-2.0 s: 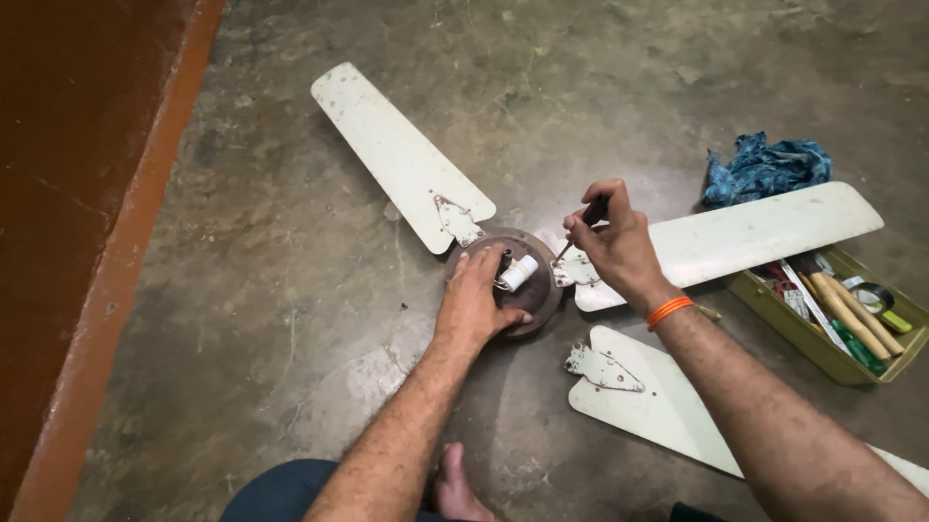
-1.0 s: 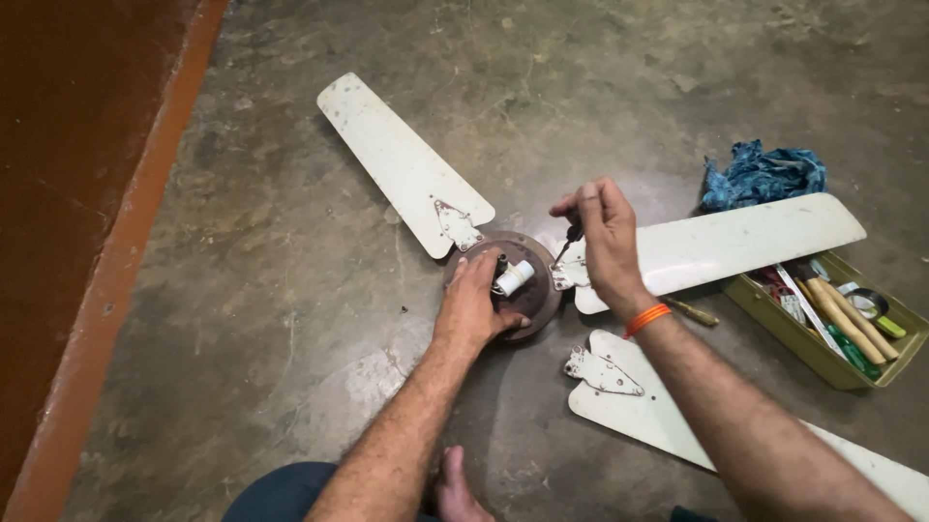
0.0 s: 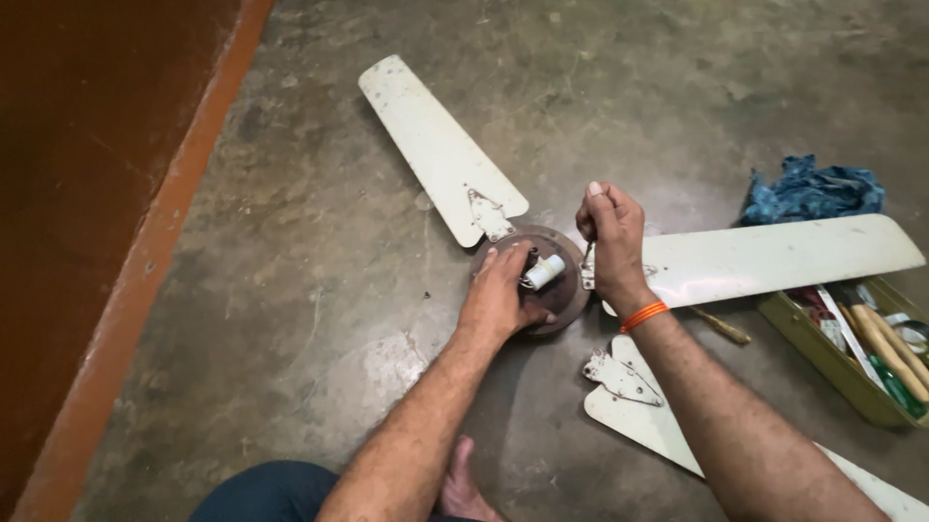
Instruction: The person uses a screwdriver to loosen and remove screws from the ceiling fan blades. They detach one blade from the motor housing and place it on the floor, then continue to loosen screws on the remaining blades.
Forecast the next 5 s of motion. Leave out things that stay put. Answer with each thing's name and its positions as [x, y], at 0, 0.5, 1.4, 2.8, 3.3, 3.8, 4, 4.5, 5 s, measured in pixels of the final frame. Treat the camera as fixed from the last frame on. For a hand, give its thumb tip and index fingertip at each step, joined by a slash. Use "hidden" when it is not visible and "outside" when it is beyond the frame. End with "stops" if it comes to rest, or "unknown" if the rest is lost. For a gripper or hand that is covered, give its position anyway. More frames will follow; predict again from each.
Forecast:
black-handled screwdriver: [591, 239] [592, 241] [588, 239] [601, 221] stops
right hand: [593, 188]/[589, 216] [599, 192]/[594, 221] [594, 189]/[593, 221] [578, 208]/[602, 174] [596, 209]/[606, 178] [590, 219]/[597, 188] [583, 223]/[604, 185] [597, 218]/[613, 172] [593, 216]/[607, 176]

